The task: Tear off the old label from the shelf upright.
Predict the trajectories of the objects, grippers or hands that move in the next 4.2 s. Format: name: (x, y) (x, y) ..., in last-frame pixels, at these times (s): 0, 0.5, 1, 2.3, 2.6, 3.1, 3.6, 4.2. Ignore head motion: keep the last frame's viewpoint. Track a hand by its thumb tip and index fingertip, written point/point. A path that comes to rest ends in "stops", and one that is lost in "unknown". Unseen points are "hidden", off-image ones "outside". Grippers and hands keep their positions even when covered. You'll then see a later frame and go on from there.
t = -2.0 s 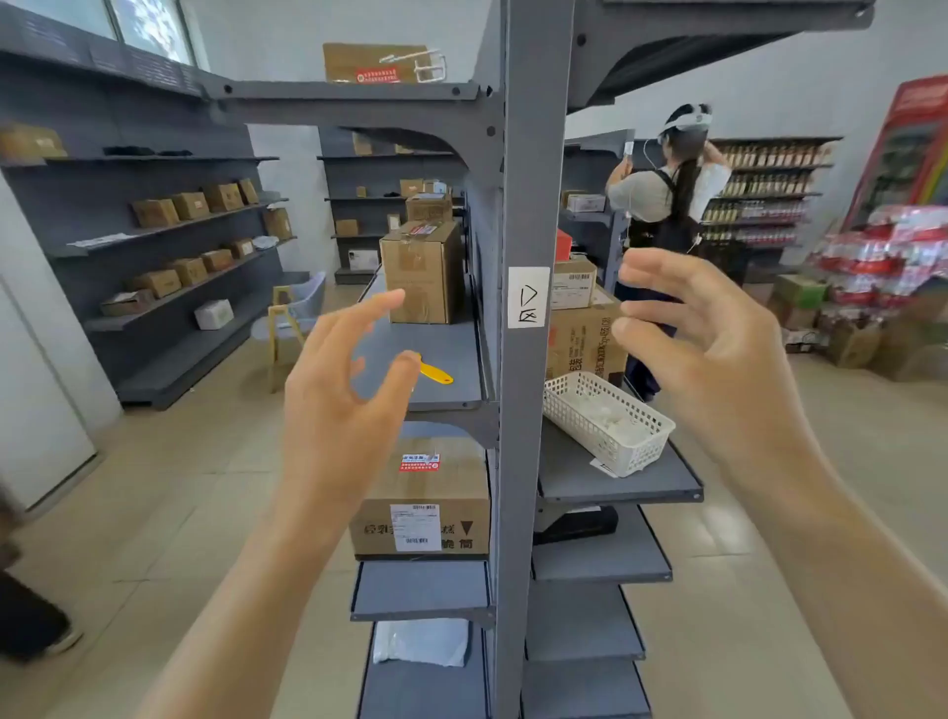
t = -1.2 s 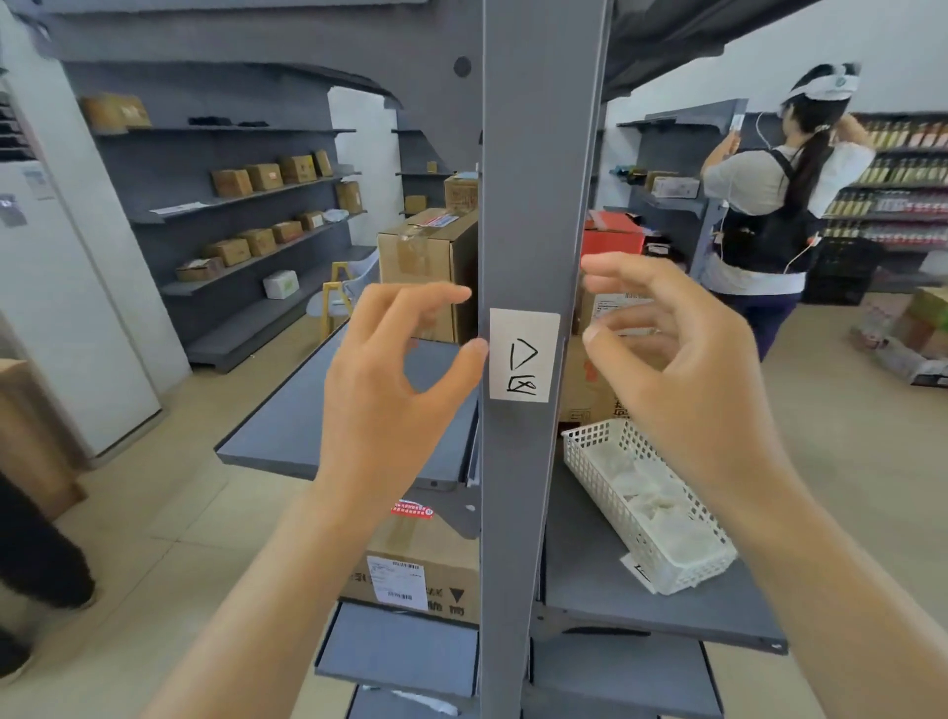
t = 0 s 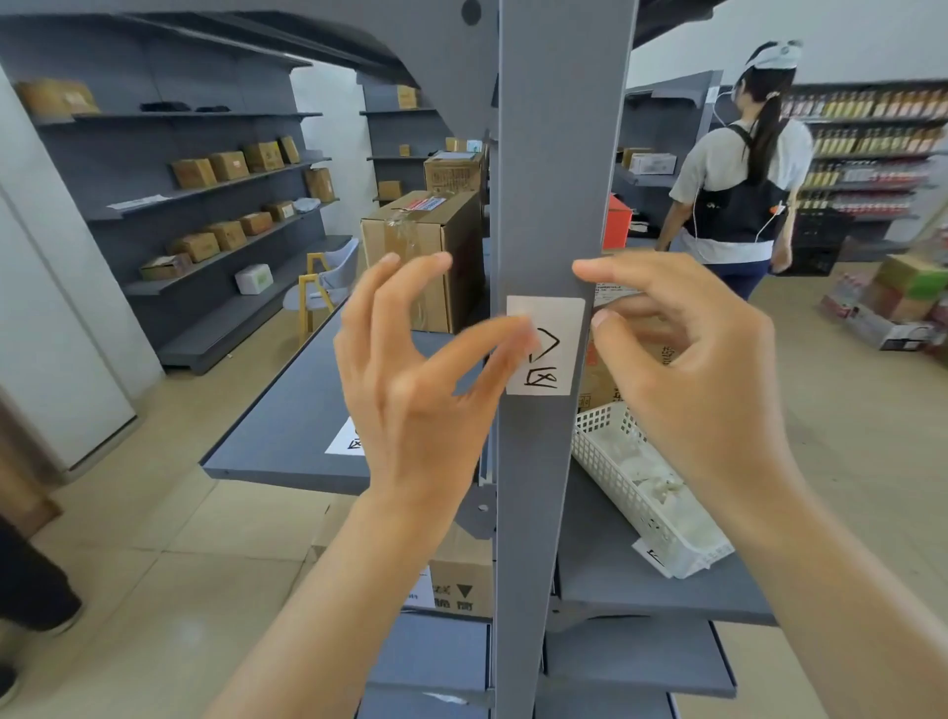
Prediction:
white label marked D区: (544, 347) (544, 347) (544, 347) (534, 352) (541, 346) (540, 346) (548, 357) (539, 383)
left hand: (522, 328)/(508, 322) (462, 335)/(450, 298) (487, 329)/(481, 290) (474, 329)/(474, 283) (508, 305)/(499, 282) (500, 285)/(492, 304) (505, 322)/(494, 322) (525, 345)/(511, 348)
right hand: (612, 316)/(583, 264) (567, 312)/(536, 290) (560, 314)/(536, 296) (594, 261)/(567, 300) (584, 301)/(590, 323) (574, 293)/(572, 312) (547, 323)/(546, 292) (550, 335)/(542, 334)

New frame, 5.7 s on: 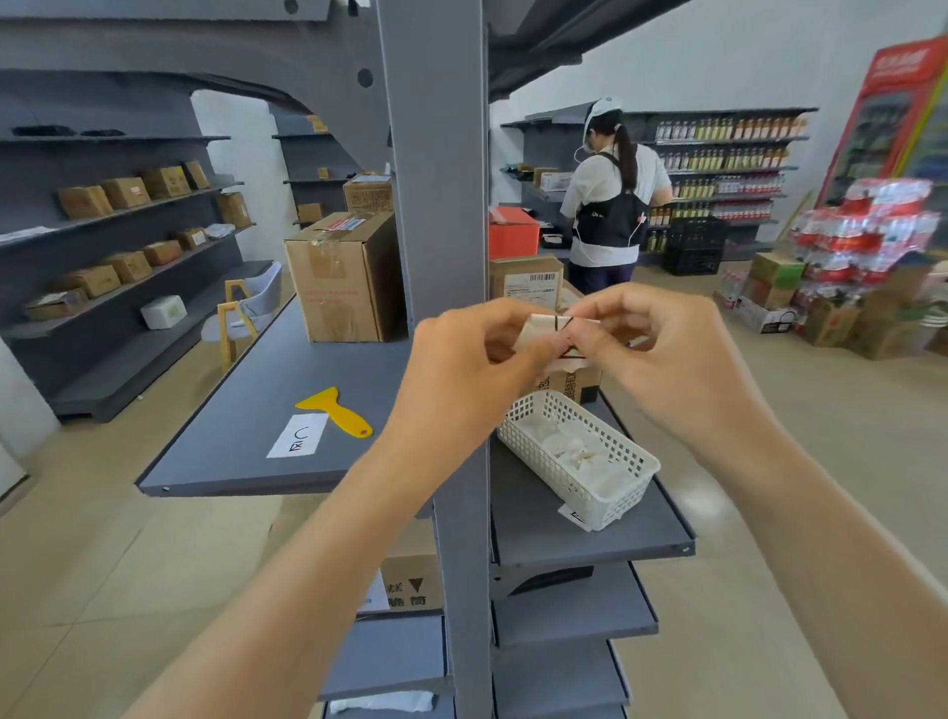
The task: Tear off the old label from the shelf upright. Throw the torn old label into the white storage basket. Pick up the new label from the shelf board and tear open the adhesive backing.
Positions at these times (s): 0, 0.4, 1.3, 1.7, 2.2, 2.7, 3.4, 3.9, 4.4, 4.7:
white label marked D区: (554, 335) (635, 340) (616, 393) (594, 459) hidden hidden hidden hidden hidden hidden
white label marked C区: (299, 434) (299, 434) (299, 434) (299, 434) (299, 434) (301, 434) (303, 433) (296, 460) (237, 416) (221, 403)
left hand: (563, 333)/(564, 319) (625, 338)/(635, 326) (615, 383)/(614, 386) (590, 449)/(569, 433) (612, 356)/(615, 323) (331, 332)/(335, 294) (265, 443)/(268, 425) (278, 456)/(277, 432) (218, 412)/(211, 379) (191, 399)/(187, 352)
right hand: (567, 328)/(558, 316) (618, 348)/(619, 332) (625, 385)/(607, 382) (615, 448)/(596, 456) (635, 343)/(605, 318) (423, 304)/(417, 240) (299, 441)/(311, 424) (281, 473)/(297, 421) (277, 422)/(262, 432) (255, 413)/(237, 427)

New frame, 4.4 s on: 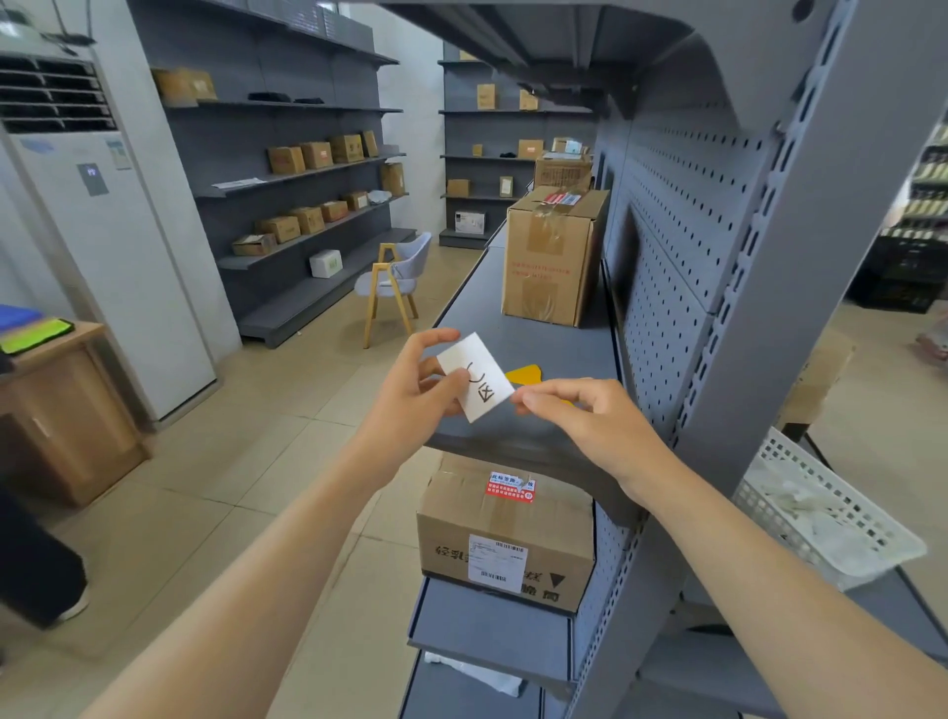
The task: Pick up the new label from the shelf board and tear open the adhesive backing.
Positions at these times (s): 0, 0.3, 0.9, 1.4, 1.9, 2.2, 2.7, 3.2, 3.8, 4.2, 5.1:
white label marked C区: (476, 377) (468, 361) (487, 351) (492, 359) (492, 360) (502, 356) (557, 330) (560, 331) (526, 287) (519, 264) (946, 396)
white label backing paper: hidden hidden hidden hidden hidden hidden hidden hidden (595, 304) (766, 295) outside
left hand: (464, 369)/(460, 335) (452, 353)/(457, 306) (476, 338)/(478, 275) (479, 345)/(479, 281) (482, 348)/(479, 281) (482, 341)/(479, 304) (534, 344)/(548, 322) (535, 343)/(542, 325) (472, 267)/(497, 274) (463, 257)/(485, 265) (884, 379)/(914, 386)
right hand: (524, 392)/(508, 399) (516, 380)/(503, 390) (520, 390)/(515, 389) (532, 385)/(517, 390) (521, 392)/(526, 397) (528, 375)/(520, 386) (545, 343)/(528, 351) (546, 349)/(534, 357) (640, 304)/(633, 325) (819, 302)/(799, 320) outside

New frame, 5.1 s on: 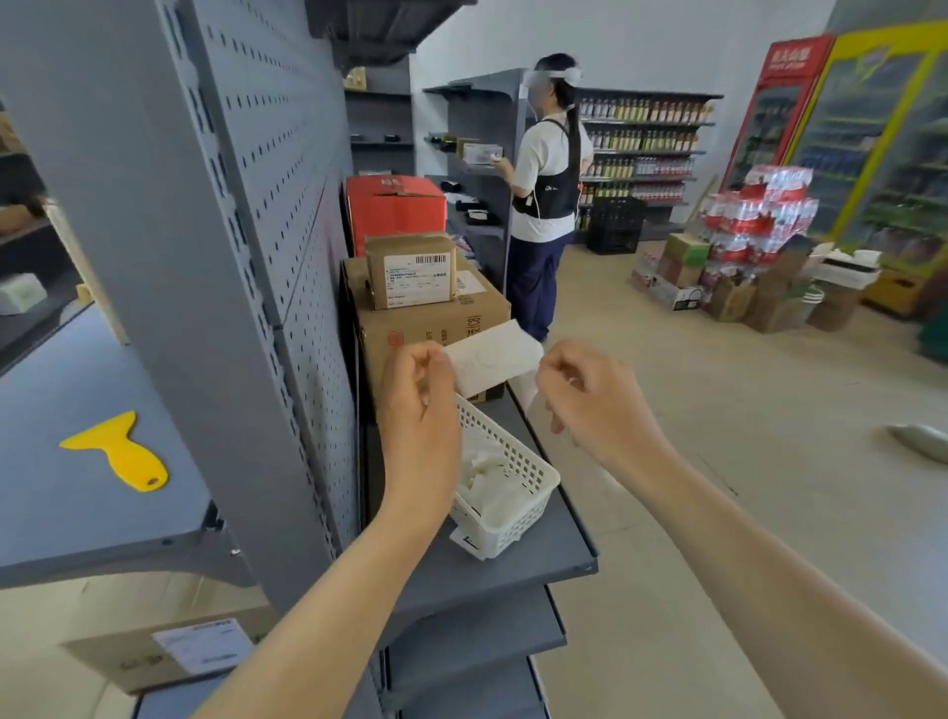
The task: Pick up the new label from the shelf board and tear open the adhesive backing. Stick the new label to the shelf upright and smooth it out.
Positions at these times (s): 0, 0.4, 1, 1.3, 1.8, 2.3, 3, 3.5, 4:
white label marked C区: (490, 357) (441, 385) (458, 329) (418, 288) (147, 322) (182, 342) (181, 338) (178, 338) (197, 332)
white label backing paper: (526, 388) (471, 474) hidden hidden hidden hidden hidden hidden hidden
left hand: (439, 353)/(456, 356) (400, 387)/(411, 389) (416, 321)/(435, 317) (346, 332)/(400, 319) (72, 303)/(97, 339) (133, 315)/(125, 365) (143, 309)/(91, 318) (110, 258)/(82, 258) (188, 381)/(123, 313)
right hand: (542, 374)/(534, 390) (482, 455)/(490, 458) (481, 297)/(481, 349) (459, 280)/(459, 335) (180, 282)/(201, 331) (209, 302)/(225, 350) (206, 299)/(286, 345) (157, 252)/(241, 231) (186, 360)/(272, 335)

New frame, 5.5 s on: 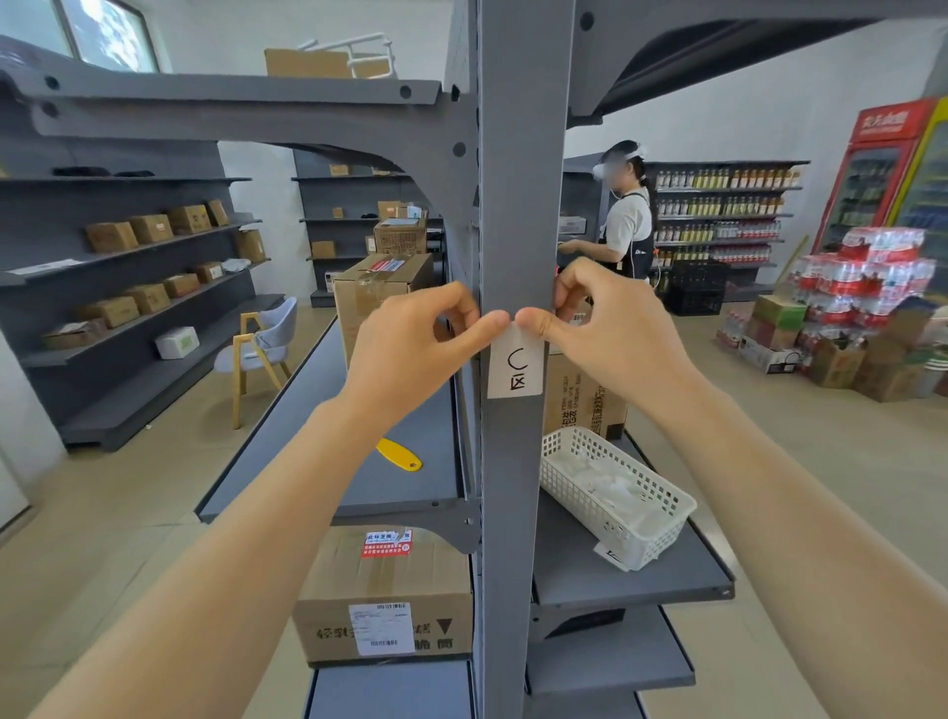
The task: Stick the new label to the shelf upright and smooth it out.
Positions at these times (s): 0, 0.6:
left hand: (501, 309)/(469, 332) (500, 398)/(474, 397)
right hand: (516, 304)/(552, 309) (518, 387)/(557, 379)

